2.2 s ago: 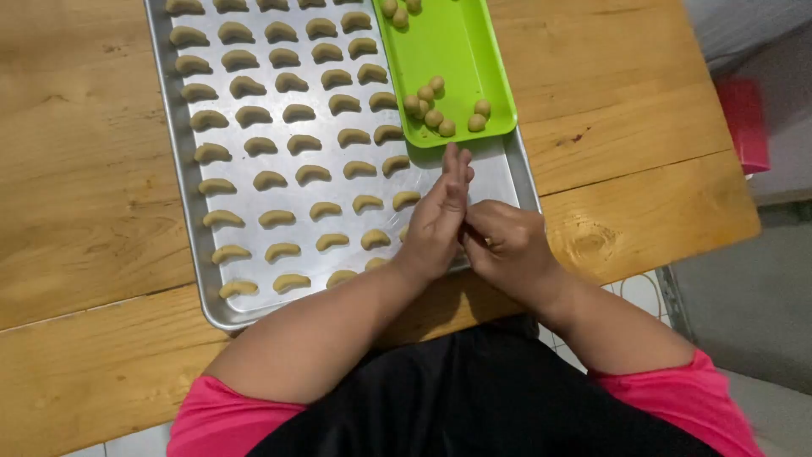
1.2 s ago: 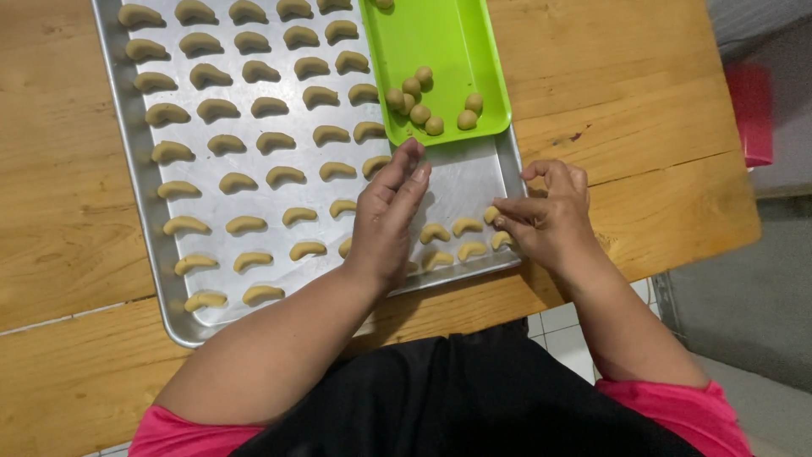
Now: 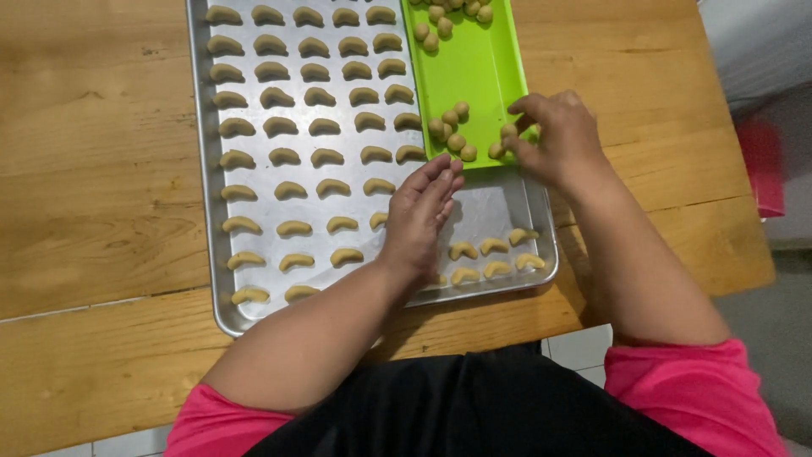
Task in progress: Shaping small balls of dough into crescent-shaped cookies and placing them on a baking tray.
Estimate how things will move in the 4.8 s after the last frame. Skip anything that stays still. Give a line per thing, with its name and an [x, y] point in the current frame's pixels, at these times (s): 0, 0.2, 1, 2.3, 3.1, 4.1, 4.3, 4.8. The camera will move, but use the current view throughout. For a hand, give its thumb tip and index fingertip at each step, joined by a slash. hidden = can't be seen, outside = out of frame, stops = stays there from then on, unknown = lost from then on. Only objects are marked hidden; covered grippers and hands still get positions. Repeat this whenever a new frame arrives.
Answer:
small dough piece: [509, 132] [443, 228] hidden hidden hidden hidden hidden hidden
left hand: [448, 172]/[446, 154] [424, 163]/[457, 151] [389, 179]/[471, 157] [393, 195]/[499, 141] [369, 203]/[454, 181] [378, 372]/[400, 220] [348, 225]/[444, 180] [368, 247]/[458, 192]
right hand: [507, 140]/[512, 115] [436, 248]/[443, 219] [432, 294]/[463, 162] [413, 327]/[456, 189] [414, 339]/[440, 206] [401, 305]/[443, 186] [413, 203]/[461, 149] [402, 310]/[439, 170]

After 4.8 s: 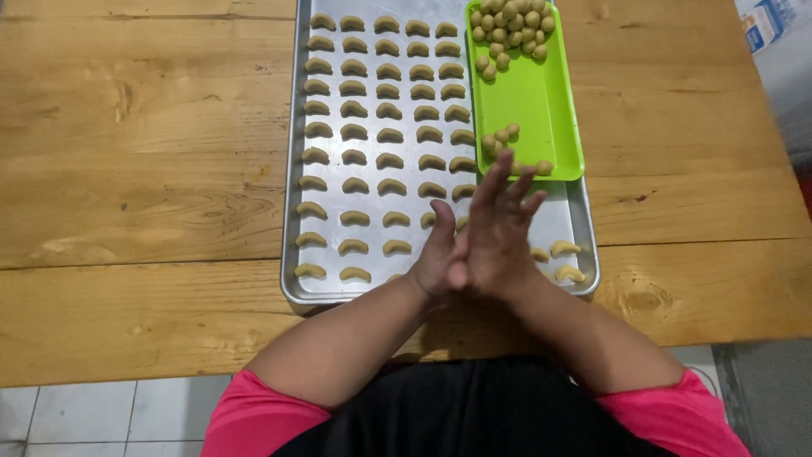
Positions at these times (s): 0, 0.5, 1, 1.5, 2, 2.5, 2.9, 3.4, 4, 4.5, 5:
small dough piece: hidden hidden hidden hidden hidden hidden [462, 243] [486, 232] [510, 221] [498, 224] [503, 226]
left hand: [428, 217]/[508, 186] [416, 194]/[508, 190] [411, 207]/[504, 172] [418, 193]/[490, 172] [417, 205]/[492, 178] [410, 205]/[500, 177] [400, 198]/[477, 188] [499, 225]/[488, 185] [451, 188]/[455, 165] [458, 191]/[463, 176] [446, 291]/[448, 273]
right hand: [448, 287]/[492, 167] [433, 331]/[465, 208] [443, 264]/[499, 169] [434, 241]/[512, 164] [441, 324]/[470, 198] [452, 249]/[512, 151] [460, 269]/[470, 225] [489, 274]/[485, 277] [515, 225]/[514, 211] [502, 235]/[499, 214] [491, 301]/[489, 295]

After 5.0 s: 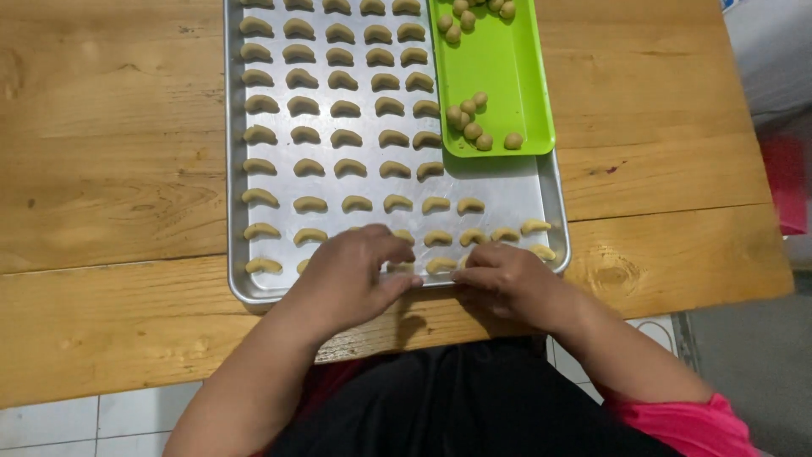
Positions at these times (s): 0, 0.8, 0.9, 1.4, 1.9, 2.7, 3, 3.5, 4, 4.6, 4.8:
small dough piece: [453, 114] [453, 114] [453, 114] [453, 114] [464, 116] hidden hidden [452, 211] hidden hidden hidden
left hand: [410, 283]/[411, 262] [336, 297]/[332, 290] [335, 299]/[331, 293] [365, 296]/[354, 273] [410, 96]/[424, 104] [399, 141]/[498, 86] [397, 140]/[489, 116] [389, 146]/[485, 121] [397, 149]/[491, 125] [397, 152]/[488, 130] [386, 150]/[477, 128]
right hand: [458, 288]/[456, 281] [447, 283]/[450, 279] [448, 283]/[450, 281] [488, 188]/[489, 179] [455, 128]/[465, 94] [397, 300]/[434, 159] [405, 297]/[443, 144] [423, 224]/[469, 119] [405, 283]/[457, 139] [431, 220]/[499, 102] [420, 281]/[454, 140]

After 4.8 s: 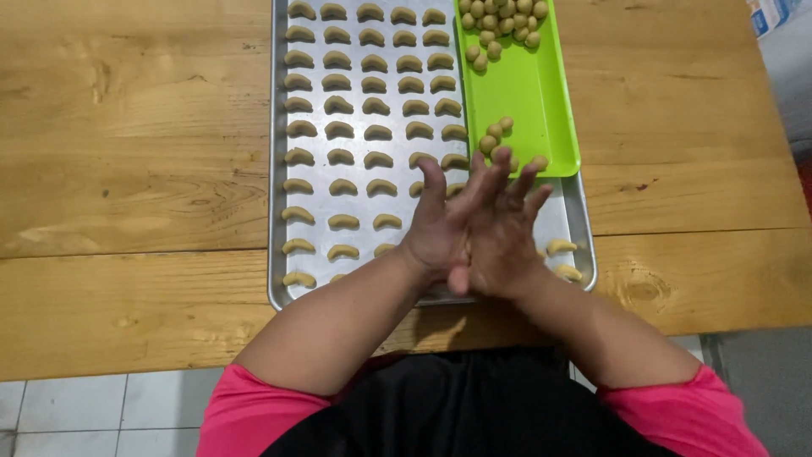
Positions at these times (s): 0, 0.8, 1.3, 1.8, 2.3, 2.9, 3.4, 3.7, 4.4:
small dough piece: hidden hidden hidden hidden [475, 220] [500, 239] [529, 219] [543, 210] [524, 224]
left hand: [423, 172]/[507, 151] [430, 169]/[516, 142] [440, 222]/[509, 145] [428, 168]/[521, 135] [419, 163]/[518, 150] [497, 178]/[493, 139] [516, 212]/[491, 167] [473, 165]/[470, 151] [473, 165]/[474, 159]
right hand: [451, 296]/[484, 162] [452, 244]/[518, 138] [453, 284]/[502, 158] [463, 250]/[520, 140] [463, 222]/[537, 112] [493, 244]/[491, 229] [495, 233]/[510, 263] [545, 212]/[547, 197] [527, 228]/[526, 215]

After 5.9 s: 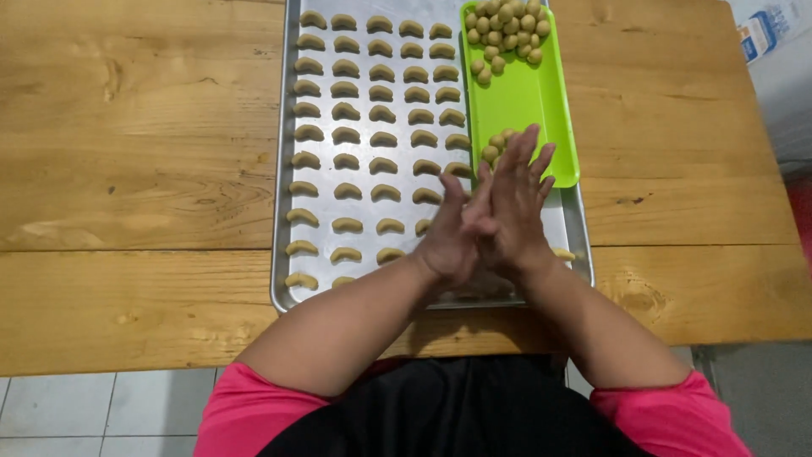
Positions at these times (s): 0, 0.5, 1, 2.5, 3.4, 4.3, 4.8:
left hand: [439, 160]/[514, 154] [467, 196]/[533, 149] [448, 199]/[518, 158] [442, 186]/[522, 180] [428, 214]/[512, 150] [436, 165]/[534, 170] [433, 177]/[512, 170]
right hand: [479, 226]/[516, 136] [447, 324]/[493, 194] [473, 253]/[532, 152] [479, 243]/[543, 142] [445, 314]/[483, 188] [481, 250]/[536, 152] [491, 237]/[544, 138]

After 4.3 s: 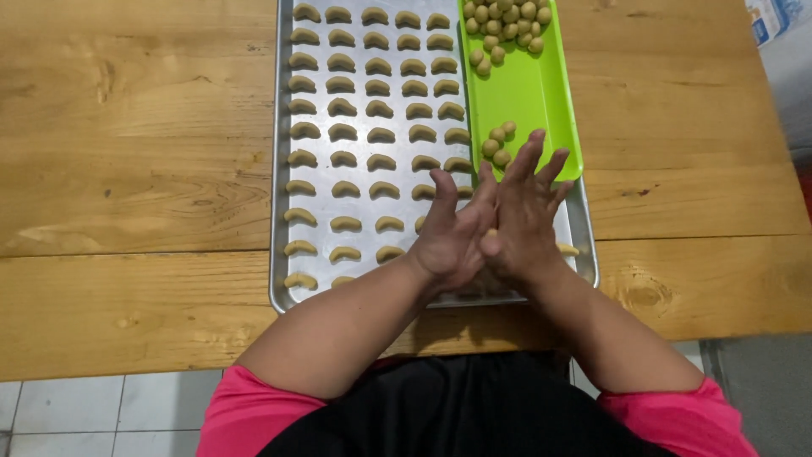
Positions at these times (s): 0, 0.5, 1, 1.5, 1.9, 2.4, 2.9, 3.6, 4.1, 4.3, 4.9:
small dough piece: [491, 234] hidden hidden hidden hidden hidden hidden [480, 237] [515, 233] [526, 232] [555, 229]
left hand: [430, 161]/[533, 164] [427, 174]/[510, 164] [449, 239]/[520, 147] [428, 169]/[510, 159] [430, 173]/[505, 156] [431, 189]/[515, 166] [438, 166]/[520, 141] [430, 175]/[490, 155] [532, 238]/[510, 173] [526, 229]/[503, 174] [503, 201]/[486, 170]
right hand: [478, 247]/[534, 145] [488, 235]/[543, 130] [451, 284]/[502, 160] [449, 315]/[482, 185] [446, 313]/[483, 177] [488, 232]/[550, 129] [453, 297]/[490, 172] [476, 250]/[483, 225] [498, 259]/[500, 281] [502, 264]/[501, 272] [563, 233]/[561, 222]

